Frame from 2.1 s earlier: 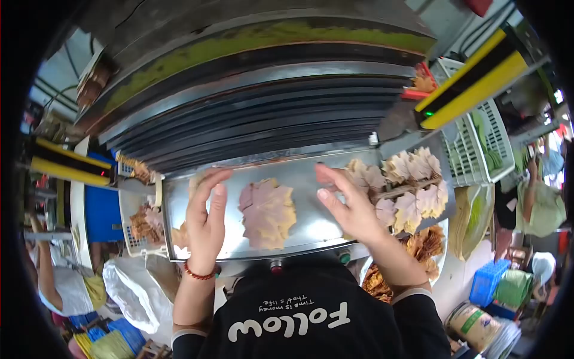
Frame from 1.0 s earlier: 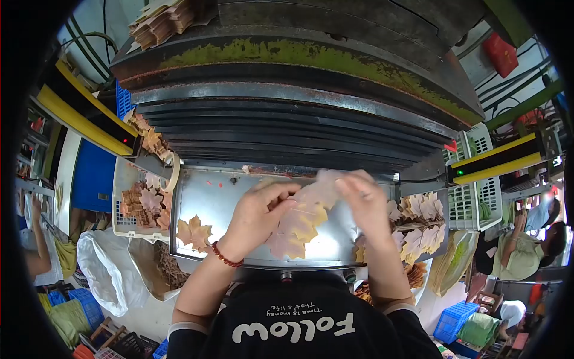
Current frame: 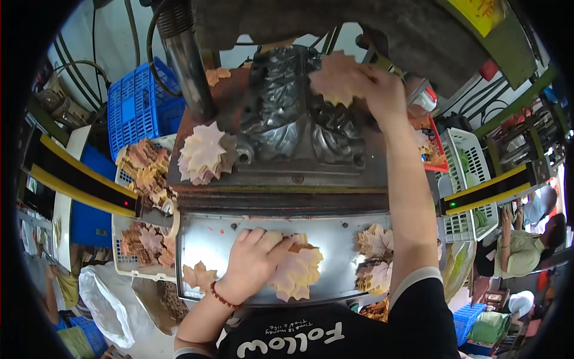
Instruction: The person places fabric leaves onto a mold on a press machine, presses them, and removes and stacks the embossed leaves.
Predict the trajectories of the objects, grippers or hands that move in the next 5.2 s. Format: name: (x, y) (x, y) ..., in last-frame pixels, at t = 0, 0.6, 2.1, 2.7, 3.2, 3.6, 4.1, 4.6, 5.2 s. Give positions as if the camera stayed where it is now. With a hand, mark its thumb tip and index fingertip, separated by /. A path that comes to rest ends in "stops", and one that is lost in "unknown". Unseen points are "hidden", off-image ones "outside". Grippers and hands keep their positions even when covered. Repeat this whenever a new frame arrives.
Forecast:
pink fabric maple leaf: (337, 79) (320, 65) stops
pink fabric maple leaf: (339, 84) (336, 88) (327, 91) (324, 94) stops
pink fabric maple leaf: (294, 262) (295, 255) (330, 136) stops
pink fabric maple leaf: (203, 147) (203, 147) (203, 147) (264, 68) (291, 69) (288, 68) (285, 67) (280, 65) (280, 65)
pink fabric maple leaf: hidden hidden hidden (210, 146) (205, 145) (282, 71) (280, 84) (277, 88) (277, 88)
pink fabric maple leaf: hidden hidden hidden hidden hidden (183, 135) (194, 144) (283, 115) (284, 120)
left hand: (280, 255)/(290, 241) (282, 240)/(283, 232) (243, 191)/(242, 183) (204, 146)/(201, 140) (197, 150)/(190, 138) (194, 146)/(189, 137) (205, 157)/(201, 151) (280, 133)/(277, 120) (282, 139)/(280, 129)
right hand: (352, 77)/(353, 71) (340, 76)/(339, 74) (335, 80)/(325, 66) (264, 73)/(269, 72) (272, 42)/(288, 36) (242, 67)/(256, 67) (293, 77)/(304, 73) (334, 144)/(334, 129) (296, 56)/(287, 51)

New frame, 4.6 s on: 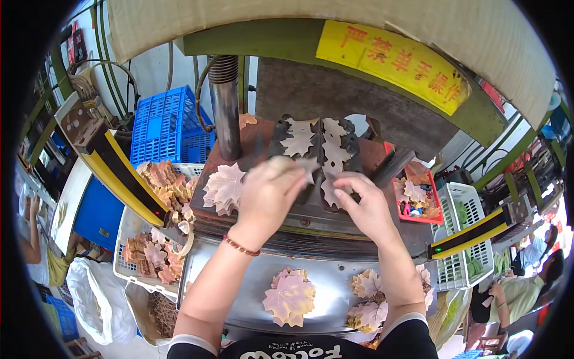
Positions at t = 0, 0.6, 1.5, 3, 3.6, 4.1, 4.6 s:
pink fabric maple leaf: (303, 170) (303, 172) (300, 181) hidden hidden hidden hidden
embossed leaf sprig: hidden hidden (423, 209) (325, 329) (430, 323) (423, 297) (433, 295)
left hand: (297, 182)/(296, 172) (297, 187)/(297, 178) (351, 295)/(350, 290) (262, 356)/(258, 350) (342, 328)/(349, 325) (387, 303)/(391, 294) (384, 301)/(386, 292)
right hand: (338, 195)/(340, 183) (316, 119)/(310, 113) (343, 192)/(344, 169) (350, 324)/(353, 316) (393, 332)/(397, 321) (426, 297)/(430, 281) (439, 293)/(444, 279)

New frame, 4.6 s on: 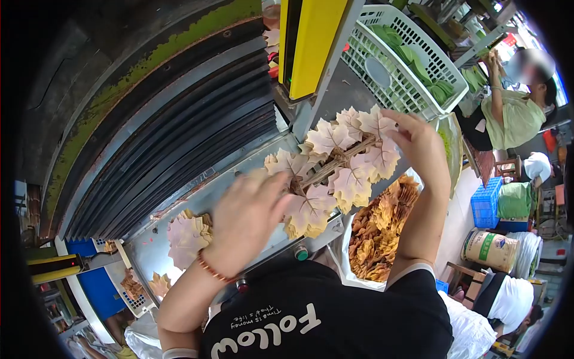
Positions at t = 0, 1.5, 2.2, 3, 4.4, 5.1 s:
stack of pink-yellow fabric leaves: (189, 239) (189, 247) (184, 250) stops
embossed leaf sprig: (332, 166) (301, 187) stops
pink fabric maple leaf: hidden (191, 227) (201, 250) (125, 67) stops
pink fabric maple leaf: hidden hidden (175, 232) (141, 63) (126, 91) (126, 91)
pink fabric maple leaf: hidden hidden hidden (141, 214) (133, 128) (132, 125)
left hand: (282, 199)/(278, 184) (178, 253)/(159, 234) (172, 245)/(155, 230) (135, 216)/(136, 205) (78, 190)/(76, 184) (86, 200)/(85, 201)
right hand: (391, 141)/(384, 117) (184, 220)/(184, 203) (193, 238)/(188, 234) (115, 66)/(119, 55) (133, 125)/(123, 114) (76, 175)/(79, 163)

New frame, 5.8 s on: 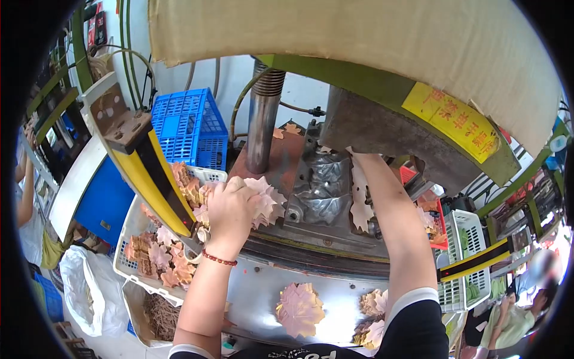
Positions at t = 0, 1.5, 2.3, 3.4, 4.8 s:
pink fabric maple leaf: (330, 149) (343, 150) (343, 150) (343, 150) hidden
pink fabric maple leaf: (260, 196) (331, 167) (331, 167) (331, 167) hidden
pink fabric maple leaf: hidden (318, 184) (324, 199) (324, 199) hidden
embossed leaf sprig: hidden hidden (359, 146) (297, 341) (395, 348)
left hand: (258, 199)/(254, 195) (318, 189)/(320, 180) (327, 177)/(327, 170) (266, 346)/(267, 341) outside
right hand: (326, 124)/(335, 126) (356, 144)/(358, 134) (361, 136)/(359, 124) (334, 345)/(337, 340) (418, 348)/(417, 337)

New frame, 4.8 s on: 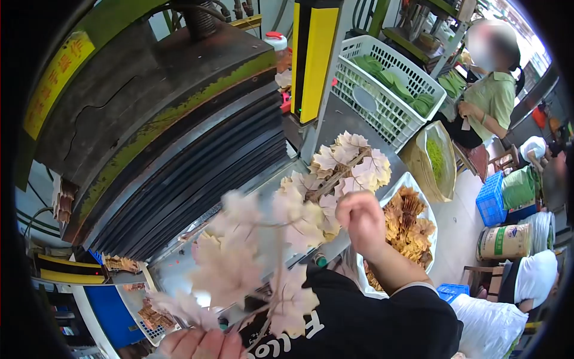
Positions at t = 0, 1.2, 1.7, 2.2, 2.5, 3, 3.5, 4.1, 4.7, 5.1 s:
embossed leaf sprig: (256, 260) (340, 174) (304, 189) (284, 203) (285, 235) (274, 209) stops
pink fabric maple leaf: hidden hidden hidden hidden hidden hidden (216, 241) (220, 220) (175, 183) (168, 94)
pink fabric maple leaf: hidden hidden hidden hidden hidden hidden hidden (213, 247) (179, 187) (165, 99)
left hand: (245, 344)/(236, 334) (329, 213)/(325, 175) (302, 358)/(328, 291) outside/(249, 339) (173, 313)/(155, 280) (191, 268)/(188, 252) (200, 259)/(181, 248) (208, 250)/(196, 239) (206, 248)/(191, 230) (202, 245)/(196, 233)
right hand: (345, 222)/(330, 209) (364, 155)/(357, 128) (321, 193)/(303, 161) (282, 225)/(255, 198) (260, 246)/(234, 224) (210, 241)/(214, 224) (212, 234)/(213, 225) (214, 218)/(213, 215) (179, 178)/(177, 172) (159, 91)/(160, 78)

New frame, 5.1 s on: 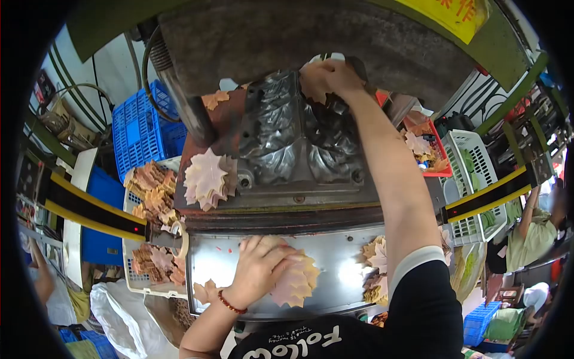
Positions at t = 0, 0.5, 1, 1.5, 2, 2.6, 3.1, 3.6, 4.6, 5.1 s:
pink fabric maple leaf: (317, 86) (324, 106) (319, 115) (319, 115) (319, 115) (319, 115) (319, 115) (319, 115) (319, 115) hidden
pink fabric maple leaf: (291, 269) (295, 262) (299, 247) (326, 156) (325, 157) (324, 158) (324, 158) (324, 158) (324, 158) hidden
pink fabric maple leaf: (205, 174) (205, 174) (205, 174) (209, 172) (208, 165) (277, 89) (271, 90) (261, 91) stops
pink fabric maple leaf: hidden hidden hidden hidden hidden (205, 170) (262, 108) (272, 114) stops
pink fabric maple leaf: hidden hidden hidden hidden hidden hidden (197, 176) (197, 174) (266, 156) (266, 156)
embossed leaf sprig: hidden hidden hidden hidden hidden hidden hidden hidden (315, 84) (355, 155)
left hand: (289, 264)/(294, 251) (294, 258)/(288, 249) (290, 232)/(283, 221) (209, 176)/(205, 167) (204, 169)/(199, 164) (199, 178)/(196, 172) (206, 180)/(200, 168) (203, 182)/(199, 175) (256, 115)/(260, 110) (367, 180)/(366, 175)
right hand: (313, 72)/(320, 60) (326, 95)/(327, 81) (312, 238)/(316, 219) (337, 146)/(338, 122) (241, 155)/(250, 145) (272, 58)/(285, 57) (248, 99)/(257, 95) (274, 64)/(279, 51) (312, 79)/(308, 82) (314, 88)/(298, 78)

